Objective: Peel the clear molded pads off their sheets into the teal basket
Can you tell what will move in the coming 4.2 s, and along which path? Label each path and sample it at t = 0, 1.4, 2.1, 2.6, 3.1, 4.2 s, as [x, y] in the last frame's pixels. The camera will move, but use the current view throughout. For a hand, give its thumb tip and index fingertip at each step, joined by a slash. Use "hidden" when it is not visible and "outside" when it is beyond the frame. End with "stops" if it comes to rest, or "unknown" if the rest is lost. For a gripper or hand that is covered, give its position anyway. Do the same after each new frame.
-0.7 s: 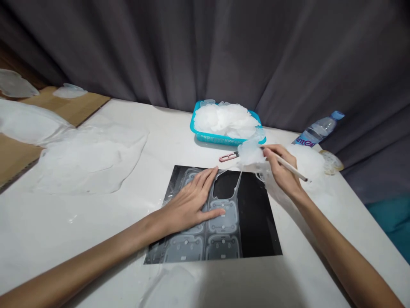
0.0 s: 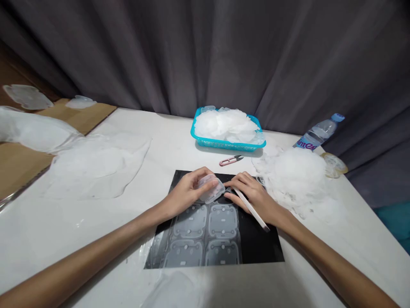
white pen-shaped craft knife: [250, 208] [252, 203] [253, 205] [226, 213] [221, 216] [228, 233]
clear molded pad: [211, 188] [198, 142] hidden hidden hidden hidden
left hand: [218, 180]/[215, 186] [204, 130]/[207, 133] [194, 200]/[201, 170] [190, 211]/[198, 181] [192, 211]/[199, 181] [195, 207]/[179, 213]
right hand: [228, 194]/[223, 189] [239, 182]/[233, 178] [232, 190]/[224, 183] [202, 207]/[201, 207] [199, 213]/[197, 211] [201, 213]/[194, 203]

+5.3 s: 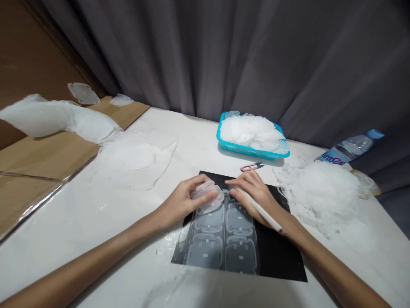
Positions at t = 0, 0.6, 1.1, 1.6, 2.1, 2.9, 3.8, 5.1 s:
white pen-shaped craft knife: [259, 210] [250, 214] [251, 226] [258, 204] [257, 213] [280, 141] [283, 242] [279, 251]
left hand: [218, 191]/[213, 193] [222, 197]/[215, 198] [214, 189]/[207, 190] [212, 177]/[207, 182] [218, 184]/[214, 192] [227, 229]/[239, 209] [233, 222]/[244, 204] [239, 231]/[242, 203]
right hand: [233, 190]/[227, 184] [224, 203]/[223, 201] [226, 203]/[225, 207] [244, 181]/[241, 182] [228, 196]/[226, 200] [275, 125]/[273, 130] [257, 230]/[253, 229] [250, 235]/[247, 234]

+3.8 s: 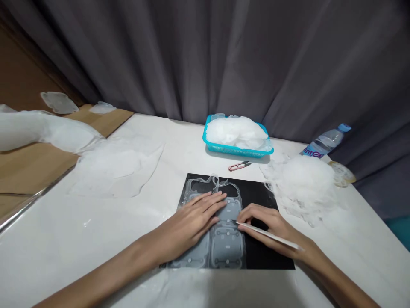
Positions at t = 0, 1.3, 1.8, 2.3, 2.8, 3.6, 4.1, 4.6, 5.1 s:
white pen-shaped craft knife: [268, 235] [265, 245] [266, 245] [259, 247] [264, 253] [266, 249] [266, 262] [268, 258] [273, 210]
clear molded pad: [229, 211] [229, 211] [229, 211] [229, 211] [229, 211] [229, 211] [229, 211] [227, 210] [229, 201]
left hand: [221, 222]/[231, 203] [227, 230]/[230, 203] [227, 230]/[230, 202] [228, 230]/[230, 202] [228, 231]/[231, 202] [228, 229]/[231, 202] [228, 229]/[232, 203] [228, 229]/[230, 196] [233, 216]/[229, 184]
right hand: [243, 227]/[240, 227] [237, 233]/[234, 232] [238, 230]/[240, 233] [234, 230]/[234, 231] [241, 231]/[239, 234] [240, 234]/[234, 233] [240, 236]/[231, 233] [241, 220]/[230, 211] [243, 205]/[232, 202]

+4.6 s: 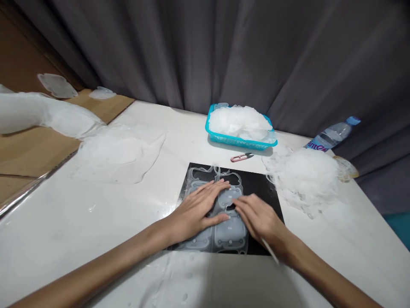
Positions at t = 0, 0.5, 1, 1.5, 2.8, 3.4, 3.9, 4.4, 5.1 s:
white pen-shaped craft knife: [266, 245] [274, 199] [259, 206] [259, 213] [264, 201] [262, 204] [261, 204] [272, 193] [290, 186]
clear molded sheet of pads: [215, 216] [215, 216] [215, 216] [215, 216] [215, 216] [215, 216] [217, 220] [228, 217] [231, 217]
clear molded pad: [229, 197] [230, 186] [222, 177] [219, 191] [222, 184] [223, 183] [217, 197] [219, 195] [221, 190]
left hand: [228, 217]/[231, 186] [233, 204]/[231, 174] [231, 185]/[224, 173] [234, 192]/[230, 189] [233, 189]/[225, 182] [233, 192]/[225, 184] [224, 210]/[218, 201] [224, 211]/[219, 198] [226, 196]/[227, 195]
right hand: [241, 209]/[231, 200] [244, 194]/[233, 191] [237, 187]/[233, 181] [236, 192]/[231, 193] [234, 192]/[236, 193] [234, 191]/[236, 194] [246, 184]/[246, 186] [257, 185]/[251, 172] [270, 174]/[261, 171]

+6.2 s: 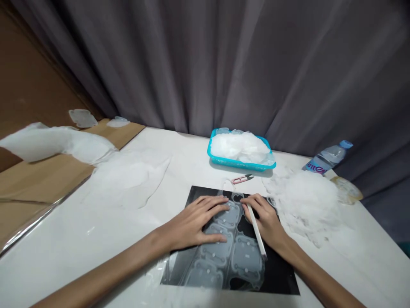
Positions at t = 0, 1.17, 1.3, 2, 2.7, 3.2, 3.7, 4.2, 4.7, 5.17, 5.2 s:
white pen-shaped craft knife: [256, 231] [247, 237] [246, 242] [244, 247] [255, 254] [267, 215] [256, 222] [250, 227] [250, 237] [249, 233] [250, 231]
clear molded pad: [227, 216] [227, 216] [227, 216] [227, 216] [221, 206] [229, 202] [222, 200] [216, 197] [216, 201] [213, 196] [214, 196]
left hand: [225, 245]/[233, 210] [220, 232]/[223, 204] [221, 231]/[224, 204] [221, 233]/[224, 200] [221, 220]/[210, 232] [217, 213]/[206, 187] [225, 200]/[217, 203] [226, 201]/[223, 196] [228, 206]/[223, 206] [221, 188]/[216, 190] [222, 189]/[216, 191]
right hand: [246, 205]/[240, 202] [225, 228]/[223, 228] [224, 227]/[222, 228] [223, 226]/[221, 222] [231, 218]/[225, 216] [239, 208]/[233, 207] [235, 204]/[229, 200] [228, 207]/[228, 207] [230, 209]/[227, 212] [234, 204]/[230, 208] [235, 204]/[231, 207]

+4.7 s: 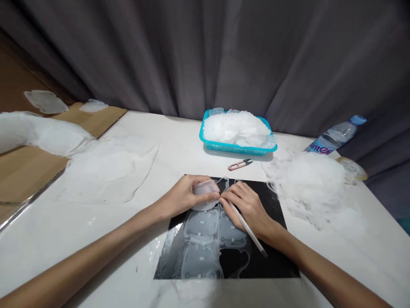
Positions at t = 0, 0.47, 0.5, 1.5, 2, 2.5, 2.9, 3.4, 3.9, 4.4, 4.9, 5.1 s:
white pen-shaped craft knife: [247, 228] [246, 224] [247, 221] [253, 235] [255, 237] [258, 217] [261, 225] [252, 228] [272, 202] [275, 204] [292, 259] [255, 256]
clear molded sheet of pads: [215, 234] [215, 234] [215, 234] [215, 234] [215, 234] [233, 229] [233, 232] [234, 234] [237, 226] [238, 228] [237, 236] [237, 236]
clear molded pad: [206, 194] [203, 188] [203, 188] [212, 190] [210, 193] [200, 195] [207, 196] [207, 197] [199, 226] [207, 219] [214, 209] [220, 198]
left hand: [221, 197]/[217, 197] [213, 178]/[208, 180] [214, 179]/[208, 181] [221, 199]/[209, 191] [221, 199]/[211, 192] [208, 206]/[203, 195] [216, 200]/[210, 199] [218, 200]/[214, 195] [211, 237]/[204, 226] [216, 224]/[208, 215] [222, 202]/[217, 206] [222, 193]/[223, 196]
right hand: [225, 199]/[221, 203] [229, 194]/[225, 198] [230, 193]/[226, 197] [227, 204]/[227, 207] [228, 205]/[229, 209] [242, 191]/[238, 193] [237, 194]/[228, 191] [227, 201]/[224, 201] [250, 177]/[252, 183] [252, 173]/[246, 172] [242, 207]/[229, 191] [235, 204]/[227, 198]

